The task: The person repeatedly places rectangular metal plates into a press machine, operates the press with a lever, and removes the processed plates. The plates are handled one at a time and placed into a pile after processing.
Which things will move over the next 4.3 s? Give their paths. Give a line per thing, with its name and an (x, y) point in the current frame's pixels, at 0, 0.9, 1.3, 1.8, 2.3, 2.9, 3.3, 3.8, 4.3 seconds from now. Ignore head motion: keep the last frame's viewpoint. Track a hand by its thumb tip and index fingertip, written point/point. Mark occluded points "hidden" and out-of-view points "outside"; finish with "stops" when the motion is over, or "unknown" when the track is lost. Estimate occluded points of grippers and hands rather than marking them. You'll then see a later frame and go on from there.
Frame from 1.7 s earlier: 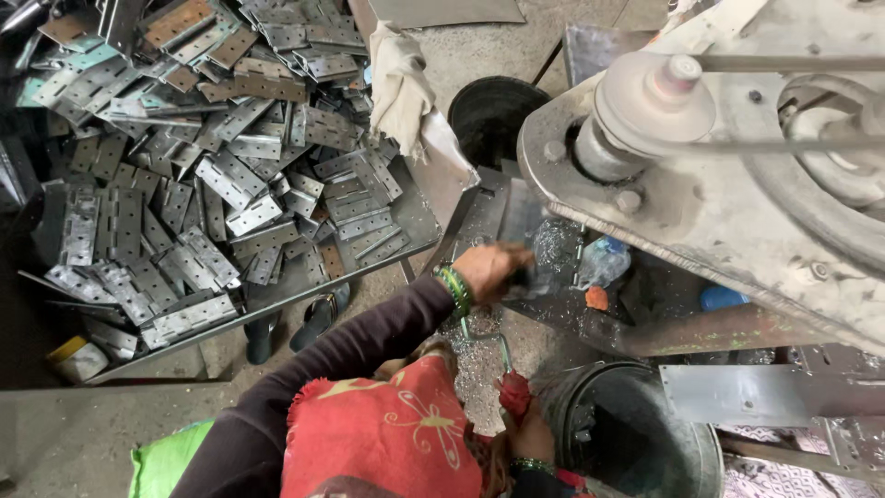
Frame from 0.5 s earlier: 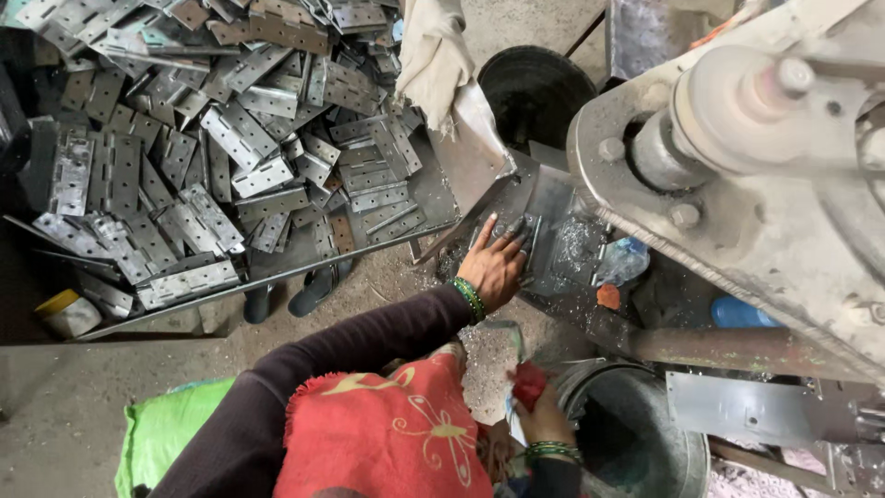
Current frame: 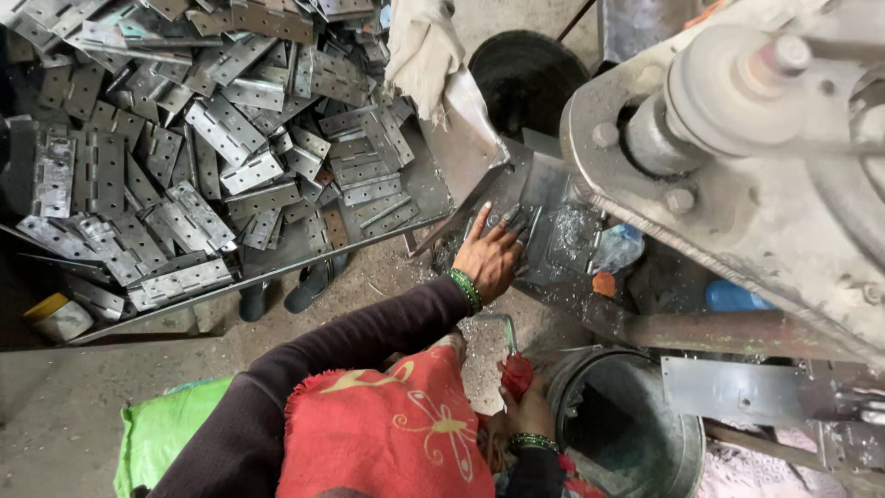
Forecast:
bent metal lever with red cloth grip: (516, 375) (534, 368) (523, 373) (515, 376) (515, 375) (511, 374) (533, 371) (529, 373) (514, 376)
perforated steel hinge plate: (528, 239) (529, 238) (529, 237) (527, 238) (528, 235) (530, 236) (534, 228) (534, 221) (535, 220)
right hand: (503, 388)/(533, 376) (525, 394)/(557, 378) (509, 382)/(538, 369) (499, 384)/(529, 380) (502, 388)/(535, 370) (499, 386)/(531, 373) (526, 398)/(557, 378) (517, 395)/(547, 380) (502, 389)/(528, 379)

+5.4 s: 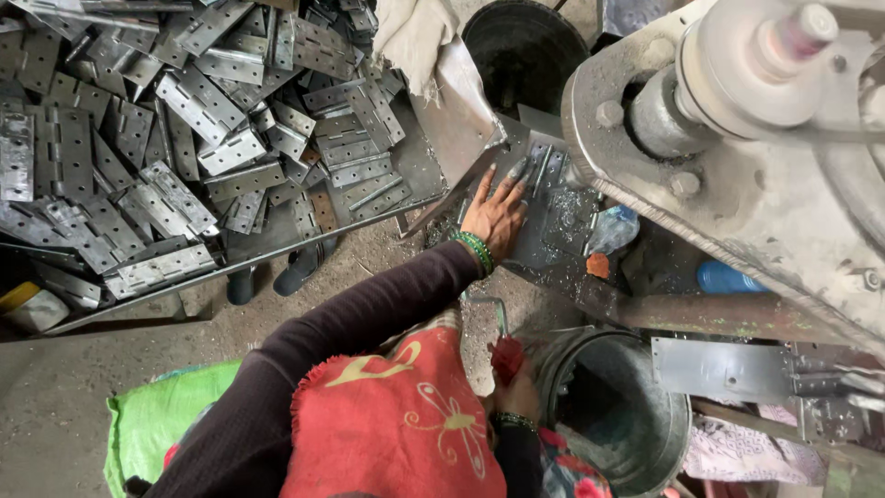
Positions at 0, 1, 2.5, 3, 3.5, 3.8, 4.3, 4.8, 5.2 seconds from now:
bent metal lever with red cloth grip: (506, 358) (505, 353) (506, 355) (505, 355) (506, 355) (512, 356) (505, 354) (506, 356) (527, 351)
perforated steel hinge plate: (379, 116) (379, 116) (515, 226) (522, 215) (521, 217) (522, 214) (529, 200) (535, 181) (538, 171)
left hand: (511, 232)/(524, 209) (384, 189)/(393, 152) (516, 254)/(516, 212) (509, 240)/(516, 211) (504, 240)/(510, 219) (503, 240)/(506, 223) (512, 230)/(517, 211) (508, 218)/(522, 196) (517, 203)/(529, 184)
right hand: (494, 371)/(524, 354) (489, 365)/(511, 354) (484, 362)/(516, 345) (490, 370)/(523, 358) (494, 370)/(524, 360) (497, 365)/(524, 352) (492, 367)/(518, 357) (493, 371)/(524, 360) (520, 380)/(547, 365)

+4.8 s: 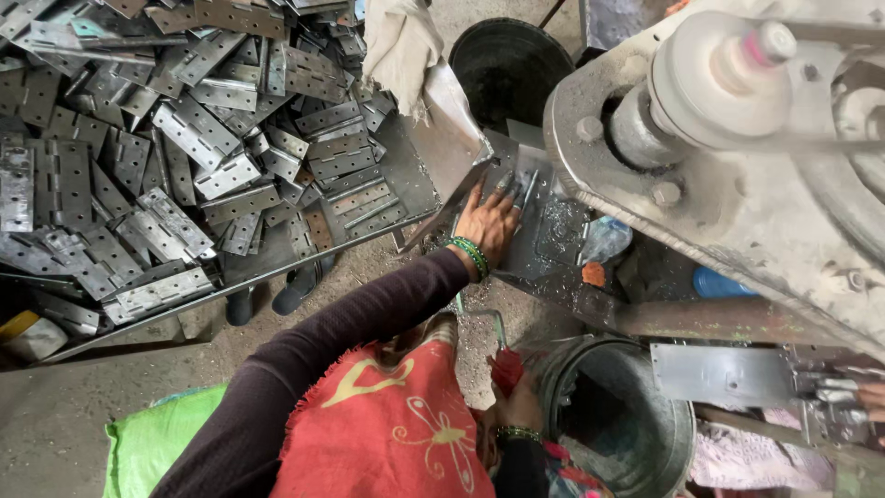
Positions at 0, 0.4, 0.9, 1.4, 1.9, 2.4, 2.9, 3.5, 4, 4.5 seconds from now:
bent metal lever with red cloth grip: (506, 369) (526, 363) (517, 368) (503, 369) (505, 368) (527, 359) (525, 360) (522, 362) (509, 366) (505, 366)
perforated steel hinge plate: (527, 195) (529, 185) (526, 179) (510, 269) (524, 249) (516, 232) (513, 231) (518, 223) (520, 215) (524, 200)
left hand: (501, 232)/(515, 210) (510, 217)/(520, 198) (504, 206)/(516, 190) (482, 269)/(502, 261) (526, 290)/(521, 251) (506, 256)/(505, 230) (500, 261)/(500, 240) (497, 252)/(498, 238) (496, 257)/(502, 242) (501, 246)/(507, 226)
right hand: (494, 384)/(524, 372) (520, 393)/(547, 377) (504, 388)/(533, 371) (488, 377)/(512, 363) (491, 381)/(515, 364) (516, 381)/(548, 366) (510, 373)/(546, 364) (506, 372)/(541, 367) (492, 372)/(527, 358) (489, 378)/(521, 373)

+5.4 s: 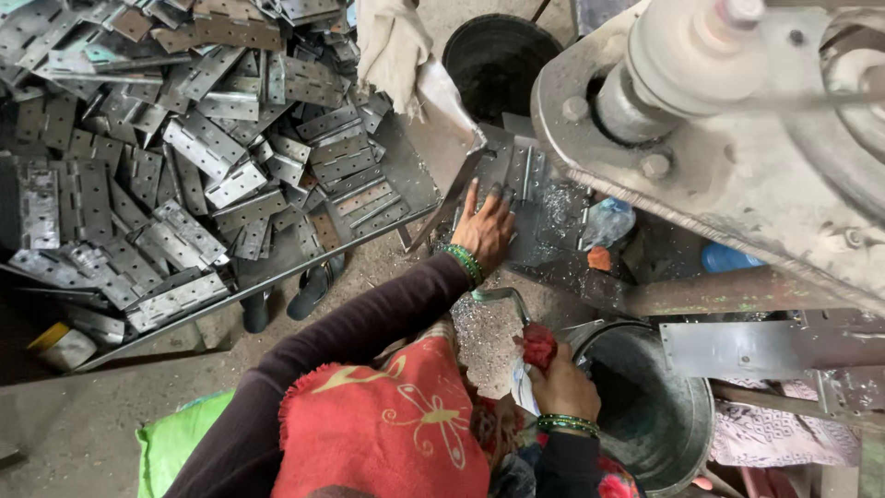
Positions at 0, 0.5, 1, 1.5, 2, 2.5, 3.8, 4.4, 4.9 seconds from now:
bent metal lever with red cloth grip: (538, 346) (525, 355) stops
perforated steel hinge plate: (364, 199) (364, 199) (364, 199) (364, 192) (443, 218) (511, 230) (516, 217) (520, 202) (524, 175)
left hand: (501, 235)/(505, 217) (501, 234)/(511, 217) (455, 280)/(464, 261) (348, 190)/(348, 173) (453, 225)/(440, 214) (520, 268)/(510, 218) (504, 239)/(507, 218) (507, 224)/(515, 203) (503, 226)/(516, 199)
right hand: (530, 372)/(556, 355) (519, 378)/(543, 362) (506, 374)/(527, 360) (507, 374)/(529, 363) (505, 373)/(525, 362) (506, 369)/(529, 359) (504, 369)/(532, 351) (509, 371)/(537, 358) (507, 371)/(539, 360)

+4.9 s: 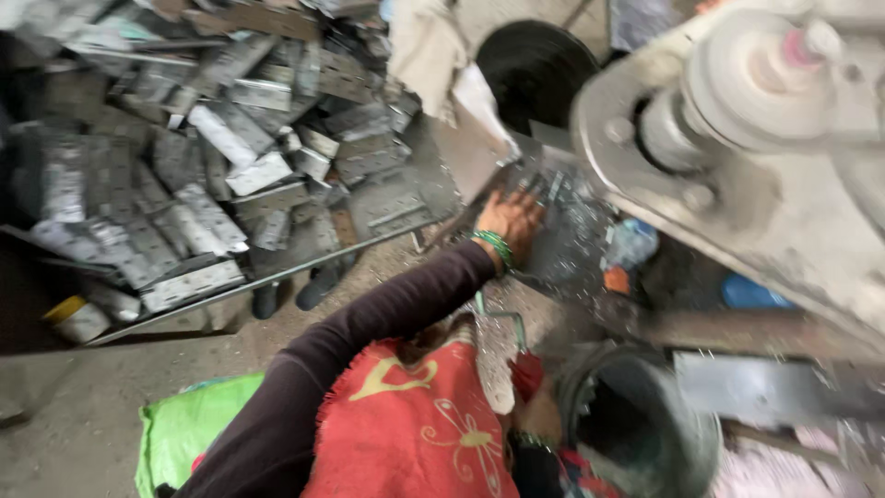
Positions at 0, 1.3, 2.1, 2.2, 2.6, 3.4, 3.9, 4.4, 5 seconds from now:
bent metal lever with red cloth grip: (526, 373) (534, 371) (522, 368) (523, 368) (539, 369) (528, 371) (528, 373) (540, 370) (544, 369)
perforated steel hinge plate: (549, 190) (535, 269) (531, 245) (528, 238) (539, 230) (547, 215) (548, 217) (546, 216) (546, 208)
left hand: (523, 240)/(538, 213) (508, 286)/(523, 268) (551, 291)/(555, 270) (536, 278)/(524, 244) (531, 261)/(532, 228) (529, 247)/(536, 220) (519, 258)/(525, 238) (525, 260)/(521, 236) (524, 241)/(531, 218)
right hand: (512, 385)/(545, 377) (516, 384)/(550, 368) (508, 380)/(538, 370) (510, 381)/(539, 370) (520, 381)/(548, 373) (511, 380)/(544, 370) (516, 387)/(549, 371) (526, 391)/(558, 375) (531, 391)/(569, 368)

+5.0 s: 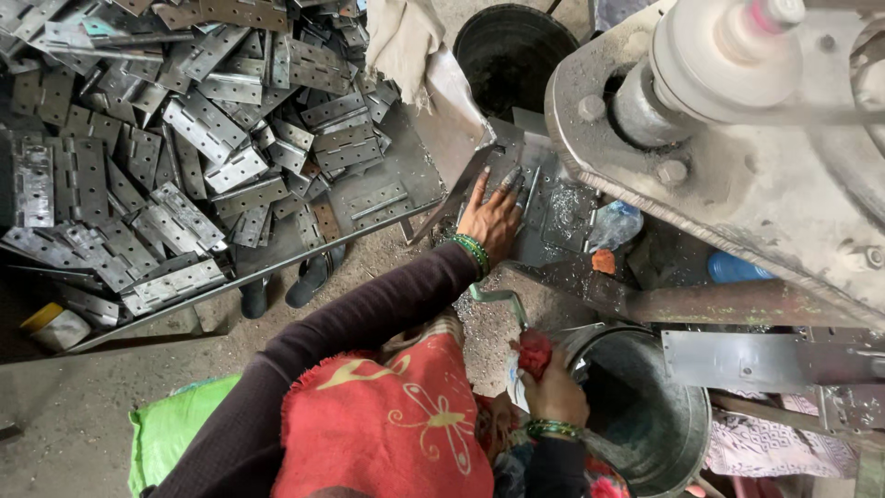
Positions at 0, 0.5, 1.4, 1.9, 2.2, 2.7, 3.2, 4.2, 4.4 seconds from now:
bent metal lever with red cloth grip: (534, 354) (537, 349) (519, 359) (533, 353) (518, 358) (515, 360) (534, 353) (513, 356) (512, 357)
perforated steel hinge plate: (530, 194) (532, 184) (534, 169) (534, 170) (537, 169) (536, 172) (537, 130) hidden hidden
left hand: (509, 227)/(516, 205) (512, 216)/(516, 196) (510, 206)/(526, 178) (511, 219)/(519, 196) (512, 226)/(522, 202) (507, 232)/(518, 204) (527, 214)/(525, 182) (366, 179)/(368, 166) (373, 195)/(367, 166)
right hand: (522, 376)/(558, 351) (529, 375)/(557, 359) (505, 373)/(535, 362) (523, 378)/(555, 352) (506, 375)/(536, 358) (502, 375)/(533, 360) (519, 370)/(550, 354) (501, 372)/(523, 363) (500, 372)/(521, 362)

